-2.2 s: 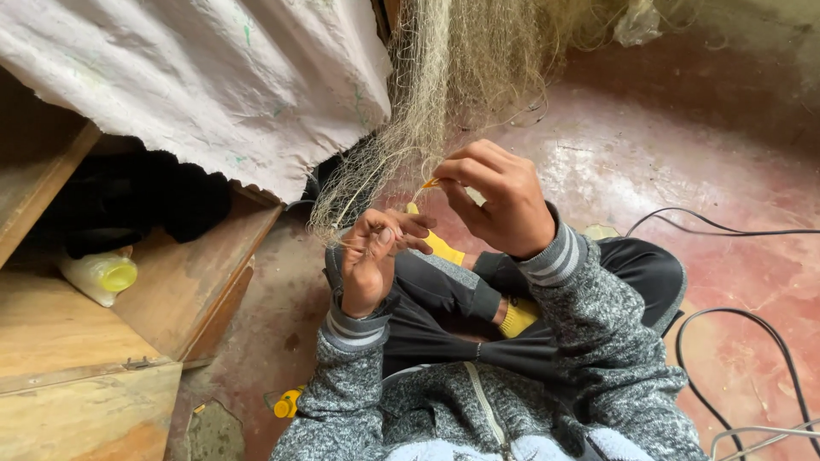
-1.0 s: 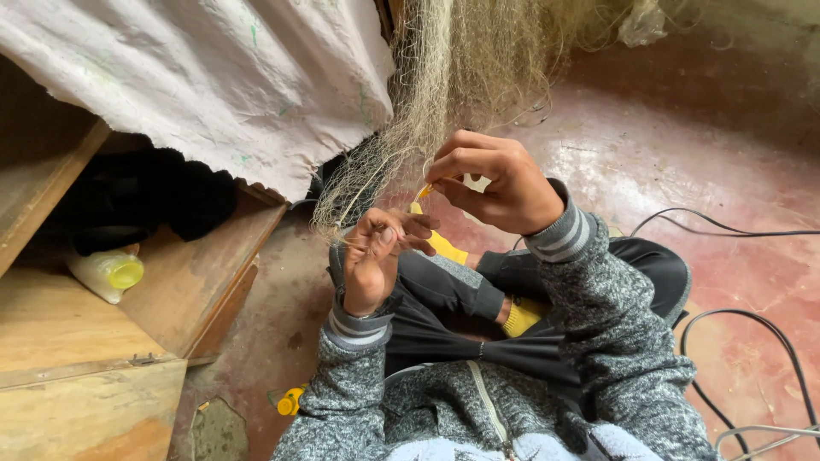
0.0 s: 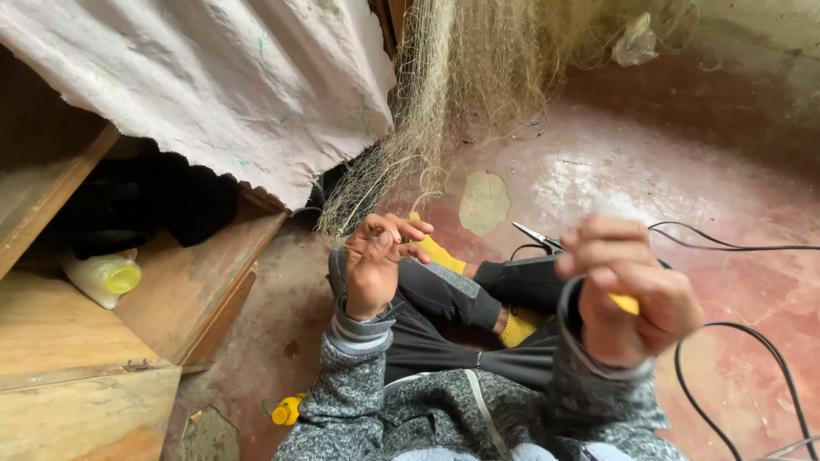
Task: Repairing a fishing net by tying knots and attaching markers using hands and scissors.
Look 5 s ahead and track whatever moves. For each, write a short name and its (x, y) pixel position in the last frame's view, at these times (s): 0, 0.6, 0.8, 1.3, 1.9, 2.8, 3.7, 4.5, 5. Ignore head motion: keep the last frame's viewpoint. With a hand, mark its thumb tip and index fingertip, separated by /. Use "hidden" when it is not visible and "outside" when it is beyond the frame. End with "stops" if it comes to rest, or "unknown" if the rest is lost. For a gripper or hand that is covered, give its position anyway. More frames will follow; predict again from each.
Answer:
yellow netting needle: (624, 303) (501, 330) (515, 347) (565, 420) (739, 269) (451, 121) (427, 176) (428, 220) (475, 198)
pale fishing net: (445, 92) (441, 91) (442, 94) (441, 97) (437, 98) (432, 97) (429, 103) (433, 103) (440, 104)
right hand: (599, 286)/(601, 285) (489, 334)/(486, 332) (501, 351)/(494, 355) (561, 419)/(524, 416) (688, 283)/(681, 292) (446, 139)/(432, 133) (421, 174)/(417, 178) (435, 219)/(420, 220) (463, 209)/(449, 208)

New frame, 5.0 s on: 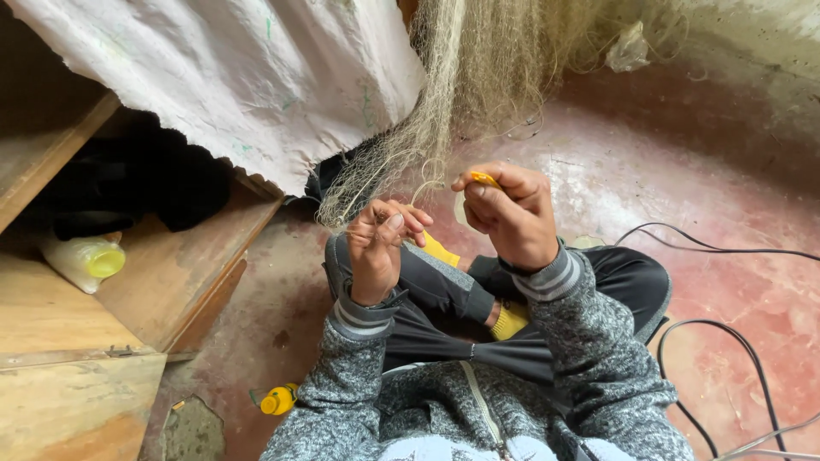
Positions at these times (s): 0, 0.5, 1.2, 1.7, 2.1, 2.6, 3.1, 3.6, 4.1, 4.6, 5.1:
yellow netting needle: (484, 179) (486, 166) (466, 171) (452, 178) (448, 178) (493, 263) (337, 420) (393, 305) (406, 155) (411, 161) (410, 162)
pale fishing net: (451, 87) (448, 85) (450, 76) (458, 71) (454, 67) (460, 58) (448, 59) (431, 60) (430, 59) stops
left hand: (396, 214)/(400, 229) (397, 213)/(403, 229) (391, 219)/(395, 231) (381, 199)/(387, 212) (368, 189)/(375, 205) (380, 190)/(381, 184) (404, 190)/(381, 156) (357, 170)/(365, 165) (358, 167)/(364, 165) (359, 170)/(366, 169) (361, 169)/(369, 170)
right hand: (472, 191)/(458, 189) (471, 178)/(458, 172) (451, 180)/(445, 168) (441, 183)/(441, 187) (438, 186)/(439, 188) (495, 274)/(483, 262) (355, 424)/(340, 414) (418, 308)/(416, 308) (418, 156)/(405, 156) (406, 159)/(395, 152) (404, 157)/(395, 153)

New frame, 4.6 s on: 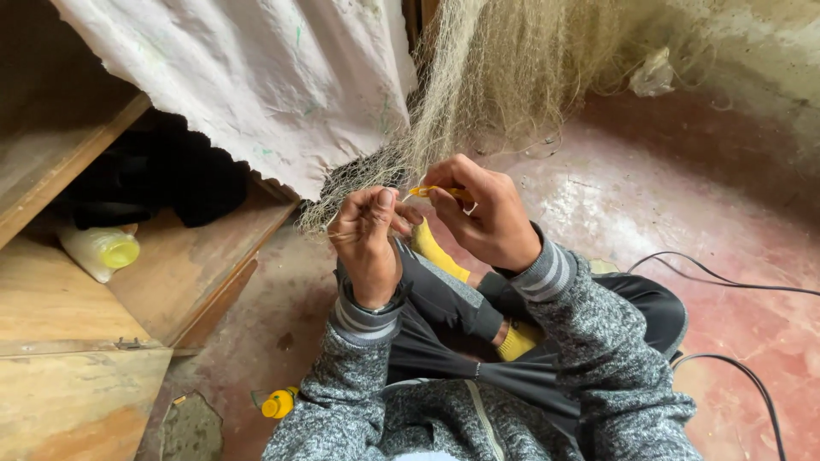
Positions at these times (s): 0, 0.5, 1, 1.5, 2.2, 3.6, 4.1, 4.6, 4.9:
yellow netting needle: (438, 192) (437, 193) (443, 197) (421, 200) (559, 217) (440, 193) (455, 197) (433, 207) (428, 211)
pale fishing net: (459, 90) (461, 88) (462, 89) (467, 90) (473, 93) (475, 99) stops
left hand: (385, 195)/(391, 194) (387, 195)/(394, 196) (390, 194)/(399, 197) (411, 196)/(417, 199) (410, 197)/(418, 203) (411, 199)/(418, 199) (411, 200)/(418, 200) (417, 204)/(422, 204) (421, 206)/(426, 204)
right hand: (433, 190)/(423, 182) (432, 188)/(423, 183) (432, 193)/(428, 187) (433, 204)/(423, 185) (553, 215)/(548, 216) (449, 188)/(441, 190) (450, 196)/(443, 194) (440, 207)/(437, 198) (439, 216)/(432, 197)

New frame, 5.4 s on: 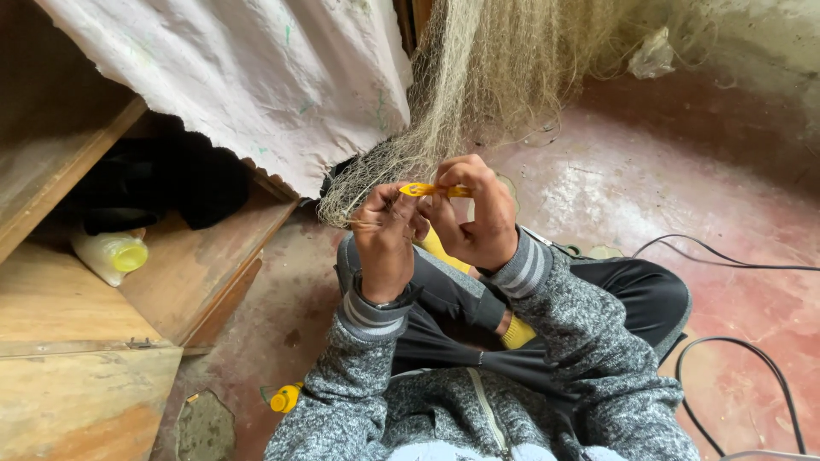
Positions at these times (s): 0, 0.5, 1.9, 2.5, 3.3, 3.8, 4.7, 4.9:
yellow netting needle: (434, 191) (411, 196) (536, 240) hidden hidden (599, 262) (476, 214) (449, 204)
left hand: (412, 193)/(417, 190) (412, 198)/(417, 196) (383, 200)/(397, 214) (363, 196)/(380, 209) (363, 201)/(380, 220) (362, 197)/(375, 215) (371, 197)/(385, 202) (378, 200)/(390, 195)
right hand: (436, 190)/(444, 185) (418, 217)/(418, 209) (557, 239)/(553, 232) (538, 285)/(519, 271) (819, 271)/(787, 267) (607, 268)/(589, 254) (451, 212)/(436, 187) (446, 210)/(431, 203)

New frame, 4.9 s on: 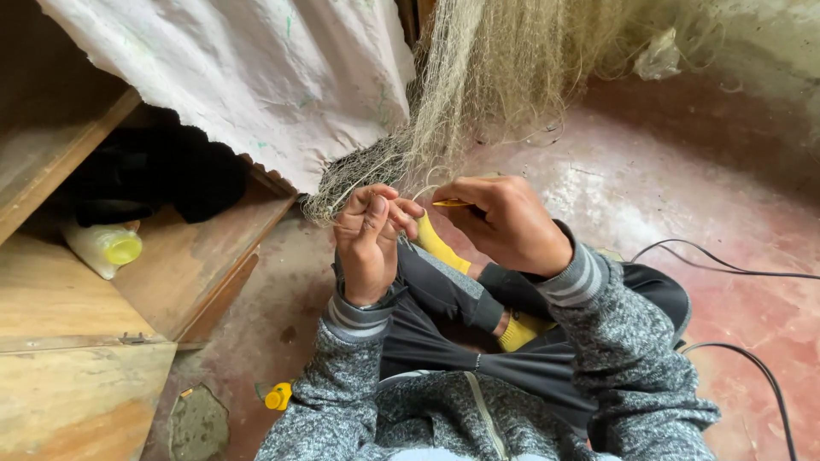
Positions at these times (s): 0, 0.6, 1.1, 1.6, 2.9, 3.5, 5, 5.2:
yellow netting needle: (451, 204) (431, 255) (431, 266) (514, 306) (552, 345) stops
dark-handled scissors: (550, 245) (550, 245) (550, 245) (550, 245) (550, 245) (550, 245) (474, 280) (469, 309)
pale fishing net: (461, 87) (465, 92) (478, 88) (464, 84) (435, 80) (426, 81) (432, 82) (433, 78)
left hand: (379, 199)/(392, 194) (404, 198)/(421, 190) (429, 186)/(435, 195) (375, 184)/(391, 190) (371, 176)/(377, 183) (346, 173)/(360, 182) (355, 192)/(385, 189) (361, 189)/(390, 187)
right hand: (449, 211)/(434, 204) (445, 254)/(415, 240) (442, 256)/(420, 244) (498, 285)/(479, 254) (569, 276)/(562, 291) (540, 198)/(540, 185) (472, 288)/(474, 288) (468, 311)/(462, 325)

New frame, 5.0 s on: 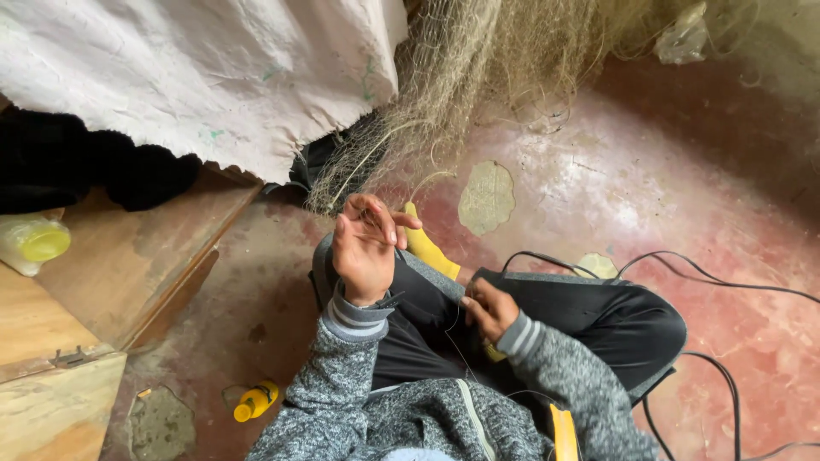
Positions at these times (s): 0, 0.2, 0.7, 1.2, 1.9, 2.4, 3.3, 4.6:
dark-handled scissors: (466, 295) (461, 331) (471, 377) (588, 286) (498, 213) (488, 204) (517, 201) hidden
pale fishing net: (445, 77) (447, 74) (456, 70) (473, 66) (461, 80) (471, 78) (481, 66) (525, 70)
left hand: (339, 212)/(376, 209) (347, 214)/(383, 209) (365, 223)/(399, 215) (378, 215)/(409, 214) (401, 230)/(427, 227) (402, 227)/(429, 225) (404, 221)/(423, 214) (425, 208)/(461, 195)
right hand: (461, 299)/(463, 299) (458, 331)/(450, 343) (500, 405)/(467, 380) (584, 314)/(566, 261) (508, 233)/(513, 204) (502, 218)/(499, 193) (519, 236)/(519, 205) (517, 223)/(474, 214)

